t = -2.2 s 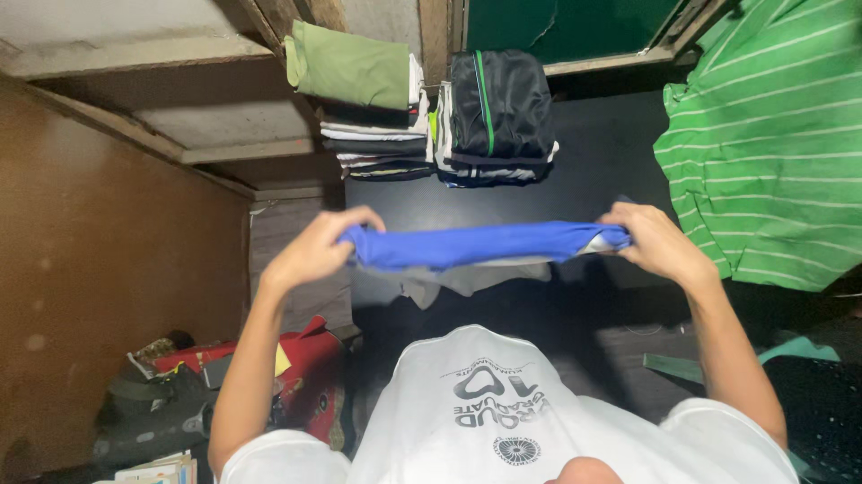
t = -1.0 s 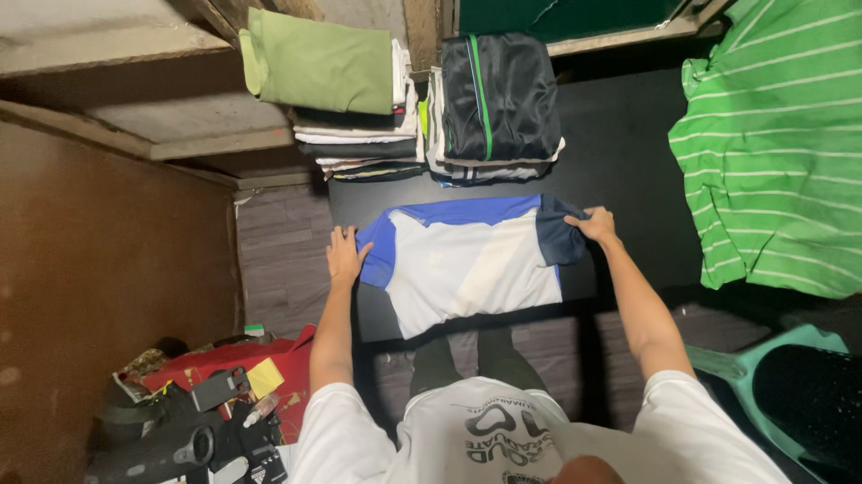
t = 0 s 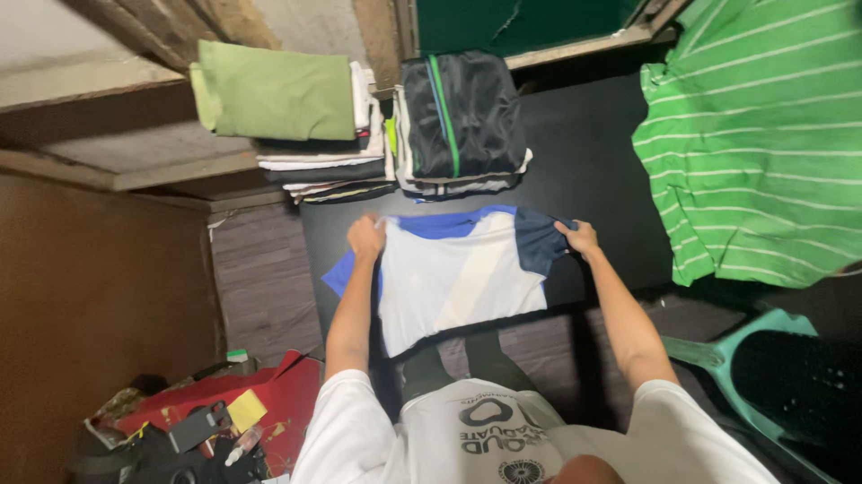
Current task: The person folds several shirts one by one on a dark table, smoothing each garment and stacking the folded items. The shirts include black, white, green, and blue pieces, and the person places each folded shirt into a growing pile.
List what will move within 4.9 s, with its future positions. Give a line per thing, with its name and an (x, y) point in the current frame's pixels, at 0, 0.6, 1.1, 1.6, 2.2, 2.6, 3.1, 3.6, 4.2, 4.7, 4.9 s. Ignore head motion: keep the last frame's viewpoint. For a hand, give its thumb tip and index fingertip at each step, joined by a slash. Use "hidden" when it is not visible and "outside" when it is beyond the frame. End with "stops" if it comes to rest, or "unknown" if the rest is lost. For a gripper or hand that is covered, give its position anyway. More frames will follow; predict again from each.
blue and white t-shirt: (455, 273) (464, 271) (456, 262) (443, 270) (428, 272) (422, 267) (430, 272) (433, 271) (451, 268) (446, 266) (433, 274)
left hand: (385, 219)/(374, 211) (506, 222)/(507, 198) (521, 213)/(506, 196) (512, 202)/(504, 195) (350, 305)/(338, 311) (351, 305)/(343, 311) (378, 302)/(368, 302) (427, 308)/(417, 303) (509, 230)/(510, 219) (521, 228)/(510, 223) (489, 227)/(490, 219)
right hand: (550, 220)/(562, 222) (557, 227)/(573, 225) (527, 288)/(543, 274) (531, 282)/(540, 277) (365, 259)/(369, 258) (309, 293)/(321, 279) (356, 252)/(358, 240) (451, 248)/(455, 242) (528, 307)/(555, 297) (514, 321)/(527, 315) (491, 334)/(499, 320)

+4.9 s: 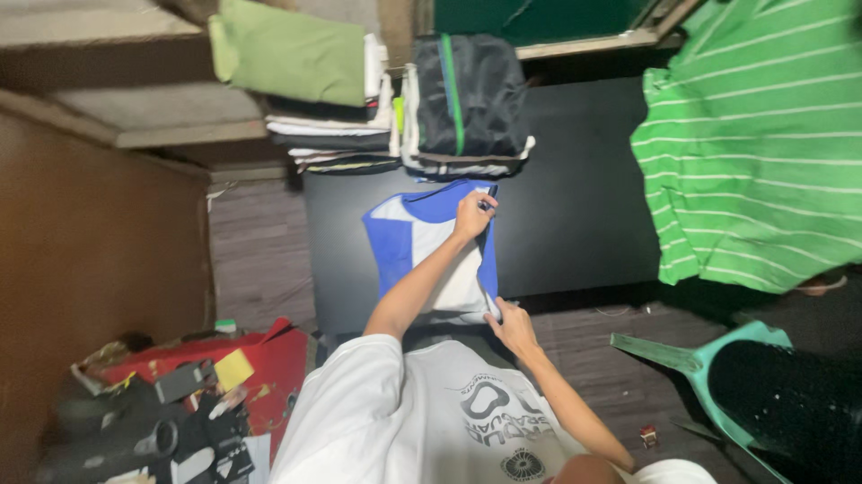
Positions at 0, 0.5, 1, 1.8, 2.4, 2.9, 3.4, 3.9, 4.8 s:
blue and white t-shirt: (434, 251) (402, 266) (404, 273) (426, 239) (442, 247) (450, 252) (406, 250) (414, 252) (410, 262)
left hand: (494, 210)/(495, 202) (365, 229)/(363, 214) (412, 240)/(409, 207) (360, 276)/(317, 250) (362, 277)/(321, 254) (368, 249)/(363, 242) (372, 253)/(374, 253) (385, 251)/(374, 237) (377, 295)/(362, 262)
right hand: (487, 315)/(496, 302) (404, 347)/(407, 328) (421, 323)/(433, 315) (530, 192)/(542, 182) (547, 227)/(565, 227) (537, 210)/(549, 204) (414, 265)/(417, 255) (446, 226)/(452, 208) (459, 268)/(468, 265)

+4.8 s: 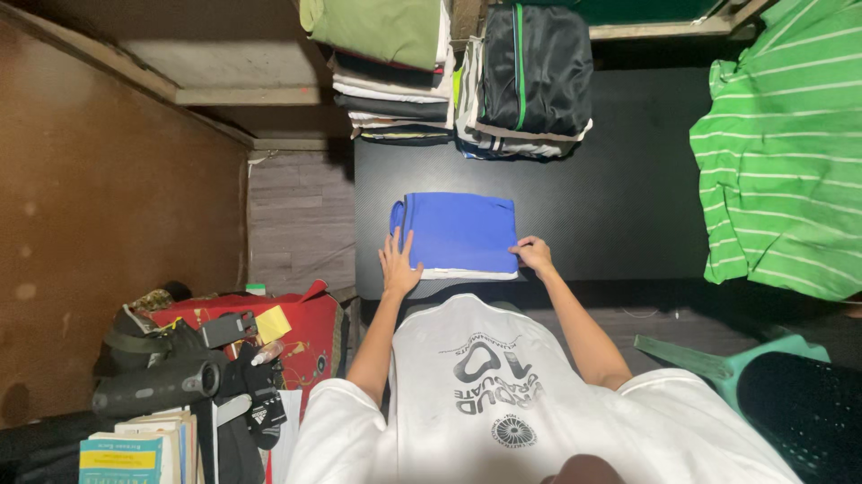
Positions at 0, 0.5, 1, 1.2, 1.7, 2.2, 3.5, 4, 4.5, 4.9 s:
blue and white t-shirt: (458, 234) (435, 226) (408, 239) (411, 239) (429, 224) (432, 226) outside (377, 2) outside outside
left hand: (422, 263)/(411, 229) (435, 251)/(437, 226) (391, 264)/(371, 273) (416, 264)/(413, 278) (415, 234)/(384, 233) (412, 228)/(390, 234) outside (342, 3)/outside (388, 44)/(383, 20) (488, 165)/(494, 129)
right hand: (507, 245)/(515, 242) (458, 216)/(460, 214) (405, 205)/(406, 184) (412, 217)/(413, 191) (462, 209)/(470, 213) (462, 197)/(478, 204) outside (441, 51)/(446, 39) (522, 82)/(519, 54) (560, 180)/(568, 136)

